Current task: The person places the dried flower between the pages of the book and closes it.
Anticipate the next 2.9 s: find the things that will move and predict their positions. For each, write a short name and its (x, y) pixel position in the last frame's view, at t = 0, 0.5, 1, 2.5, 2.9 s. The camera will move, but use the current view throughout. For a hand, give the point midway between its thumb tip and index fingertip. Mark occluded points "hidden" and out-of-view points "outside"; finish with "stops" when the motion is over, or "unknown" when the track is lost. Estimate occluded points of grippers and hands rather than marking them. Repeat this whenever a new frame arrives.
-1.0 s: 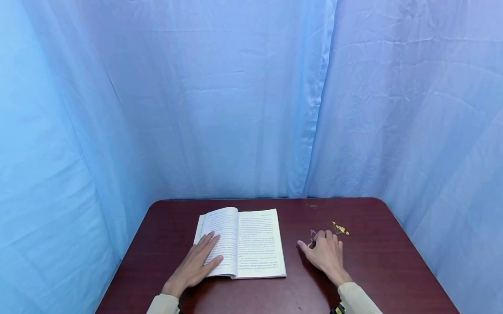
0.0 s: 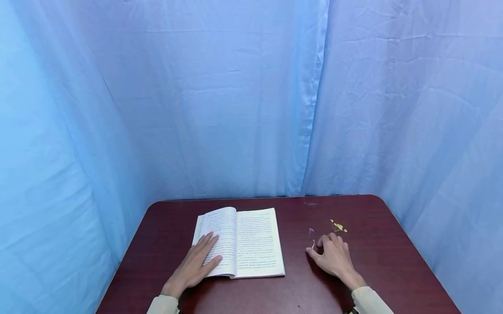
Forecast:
thin pale dried flower sprig: (313, 243) (314, 243) (316, 241) (315, 241) (296, 239)
right hand: (316, 248) (315, 249) (327, 247) (326, 245) (307, 242)

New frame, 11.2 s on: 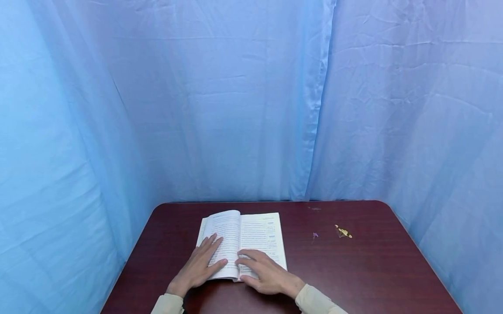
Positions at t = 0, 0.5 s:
right hand: (243, 267) (267, 256)

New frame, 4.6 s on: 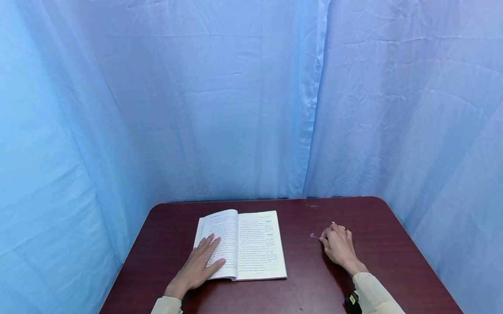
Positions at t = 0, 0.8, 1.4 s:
purple dried flower: (313, 235) (309, 233) (284, 231)
right hand: (324, 238) (320, 238) (294, 236)

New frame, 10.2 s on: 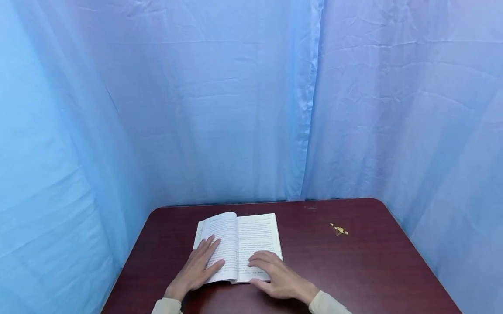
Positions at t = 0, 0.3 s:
right hand: (254, 271) (275, 261)

